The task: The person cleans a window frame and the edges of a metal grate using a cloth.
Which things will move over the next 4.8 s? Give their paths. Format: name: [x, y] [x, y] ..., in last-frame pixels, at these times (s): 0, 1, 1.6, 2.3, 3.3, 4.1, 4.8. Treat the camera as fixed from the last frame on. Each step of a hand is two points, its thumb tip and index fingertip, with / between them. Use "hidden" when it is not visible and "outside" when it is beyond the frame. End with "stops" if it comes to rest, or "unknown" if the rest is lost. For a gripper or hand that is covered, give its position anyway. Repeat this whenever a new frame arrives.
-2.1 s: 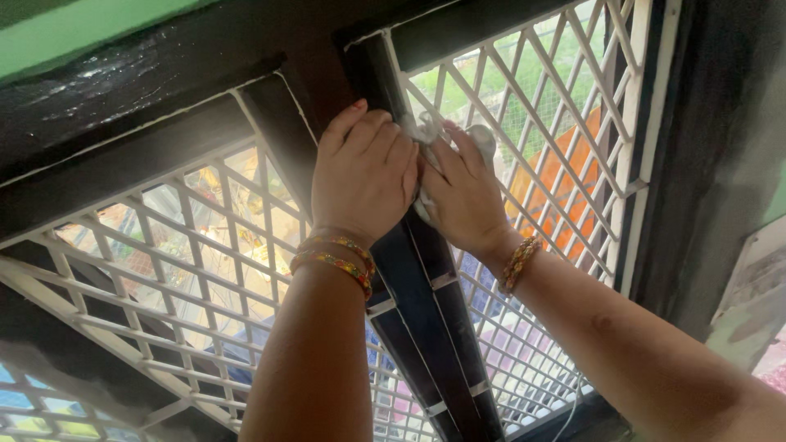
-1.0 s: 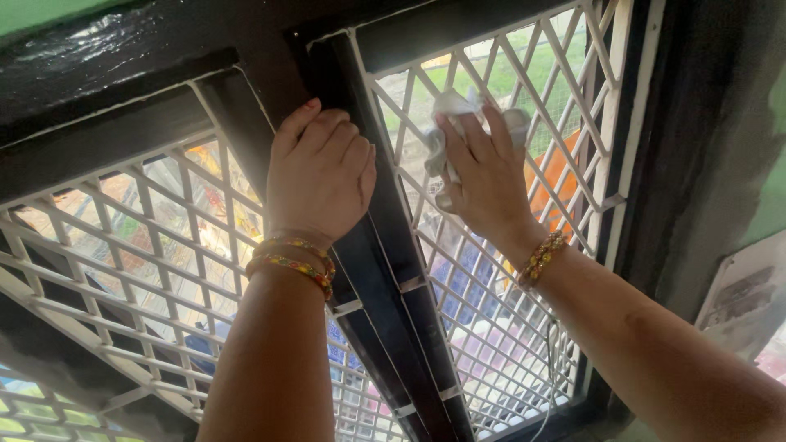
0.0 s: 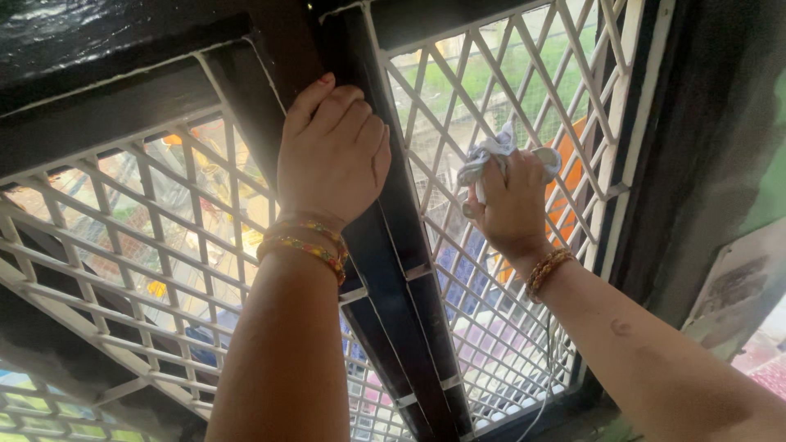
grey-white cleaning cloth: [501, 160] [512, 159] [508, 156] [516, 155] [429, 88] [449, 206] [445, 153]
left hand: [382, 124]/[372, 129] [395, 120]/[387, 119] [390, 119]/[381, 120] [357, 114]/[342, 46] [380, 256]/[363, 202] [359, 254]/[360, 199] [399, 236]/[350, 188]
right hand: [471, 189]/[484, 157] [483, 191]/[488, 160] [477, 183]/[487, 159] [490, 171]/[497, 147] [375, 127]/[415, 96] [394, 224]/[424, 213] [441, 172]/[437, 137]

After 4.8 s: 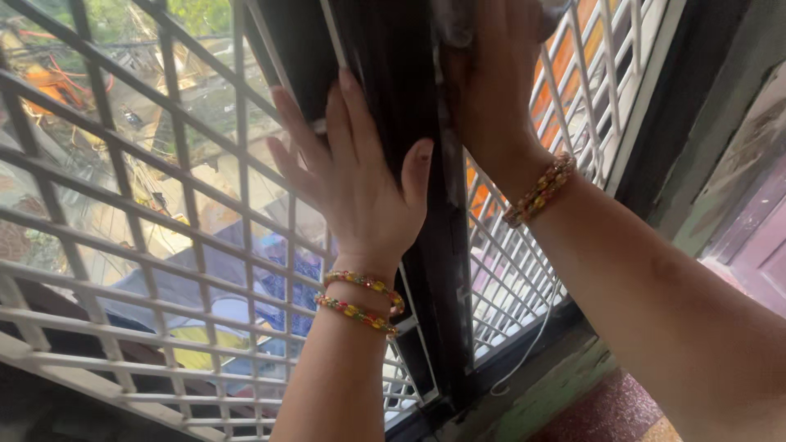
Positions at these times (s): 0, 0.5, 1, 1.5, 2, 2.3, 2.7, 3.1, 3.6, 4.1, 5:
grey-white cleaning cloth: [473, 17] [474, 49] [475, 73] [510, 157] [397, 53] [419, 101] [433, 156] [437, 163] [429, 170] [445, 220] [445, 270]
left hand: [418, 140]/[346, 78] [421, 93]/[327, 25] [343, 42]/[340, 63] [343, 94]/[263, 27] [359, 92]/[281, 25] [361, 89]/[282, 21] [366, 89]/[288, 26] [382, 146]/[317, 97] [397, 175]/[336, 139] [384, 167]/[321, 130] [376, 160]/[312, 131]

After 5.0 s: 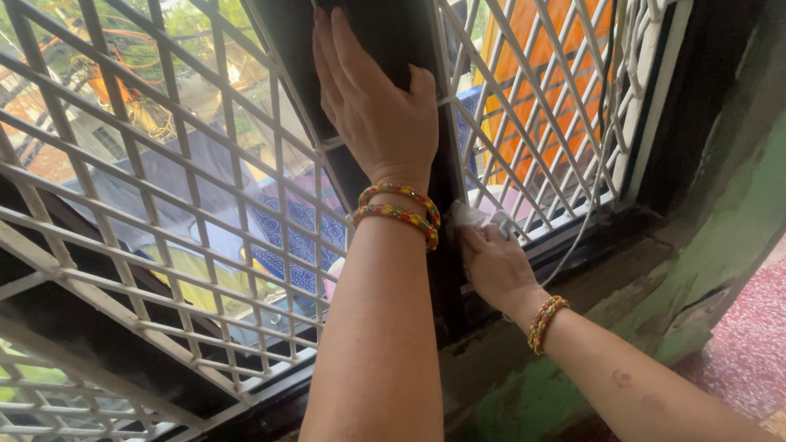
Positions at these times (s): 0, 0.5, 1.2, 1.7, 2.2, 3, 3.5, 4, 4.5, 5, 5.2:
grey-white cleaning cloth: [474, 220] [491, 285] [516, 285] [554, 265] [509, 280] [513, 290] [564, 260] [506, 287] [478, 304] [474, 325] [462, 287]
right hand: [468, 260]/[462, 239] [481, 325]/[473, 306] [505, 318]/[505, 299] [550, 298]/[549, 284] [493, 314]/[482, 284] [501, 321]/[502, 302] [569, 286]/[555, 265] [497, 319]/[500, 292] [476, 269]/[461, 270] [471, 318]/[455, 295] [470, 281]/[456, 254]

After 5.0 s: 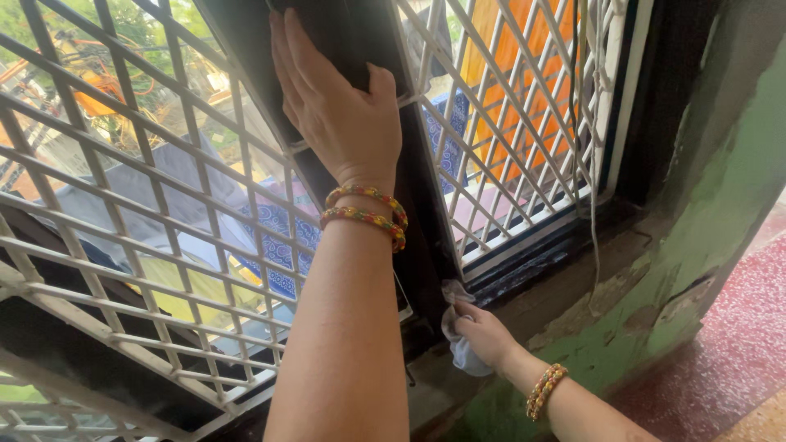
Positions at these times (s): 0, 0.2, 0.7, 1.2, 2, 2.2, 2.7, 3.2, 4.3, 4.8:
grey-white cleaning cloth: [462, 329] [446, 291] [452, 296] [483, 271] [484, 292] [504, 262] [498, 272] [530, 269] [550, 242] [536, 258]
left hand: [368, 64]/[290, 18] [367, 78]/[292, 27] [369, 69]/[292, 28] [410, 108]/[384, 33] [431, 130]/[427, 99] [428, 128]/[425, 107] [428, 123]/[428, 100] [435, 154]/[432, 132] [453, 152]/[429, 122] [438, 140]/[427, 115]
right hand: [458, 321]/[442, 300] [453, 284]/[440, 258] [455, 298]/[445, 297] [482, 302]/[473, 271] [486, 285]/[470, 263] [508, 273]/[499, 246] [486, 266]/[487, 241] [533, 267]/[522, 252] [548, 251]/[544, 223] [525, 250]/[527, 226]

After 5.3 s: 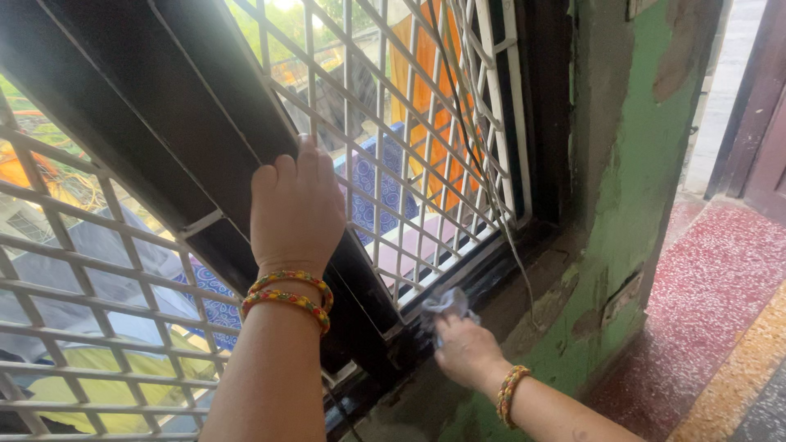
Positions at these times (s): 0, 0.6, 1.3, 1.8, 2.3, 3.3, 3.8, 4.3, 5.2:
grey-white cleaning cloth: [447, 311] [487, 277] [474, 278] [498, 259] [514, 222] [488, 242] [459, 275] [455, 274] [437, 286]
left hand: [330, 179]/[313, 153] [320, 171]/[308, 154] [438, 210]/[410, 155] [425, 201]/[416, 170] [425, 201]/[418, 170] [429, 200]/[421, 167] [430, 200]/[421, 166] [426, 202]/[417, 167] [329, 235]/[325, 198]
right hand: [442, 348]/[441, 318] [499, 306]/[477, 280] [488, 294]/[469, 269] [500, 288]/[498, 261] [513, 234]/[510, 218] [488, 267]/[489, 263] [451, 306]/[451, 293] [454, 305]/[455, 300] [440, 313]/[443, 307]

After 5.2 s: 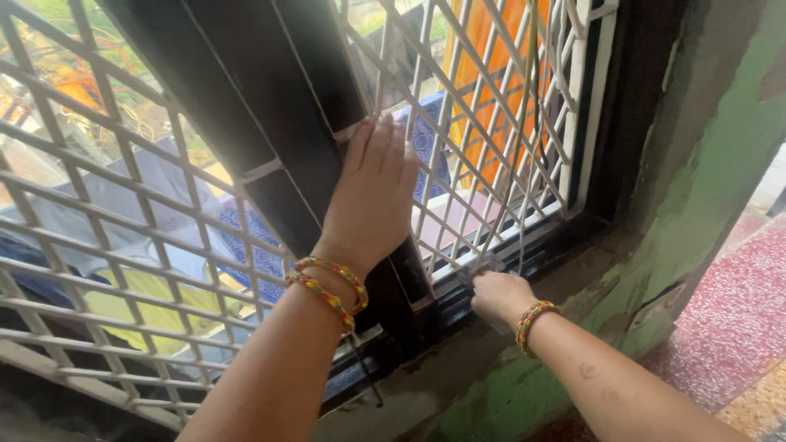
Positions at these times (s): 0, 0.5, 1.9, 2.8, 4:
grey-white cleaning cloth: [481, 270] [476, 270] [432, 314] [431, 336] [514, 265]
left hand: [405, 187]/[409, 145] [399, 206]/[385, 209] [389, 199]/[378, 205] [390, 194]/[382, 201] [386, 190]/[378, 198]
right hand: [481, 298]/[482, 293] [468, 300]/[470, 292] [440, 342]/[433, 329] [440, 348]/[431, 318] [511, 295]/[502, 270]

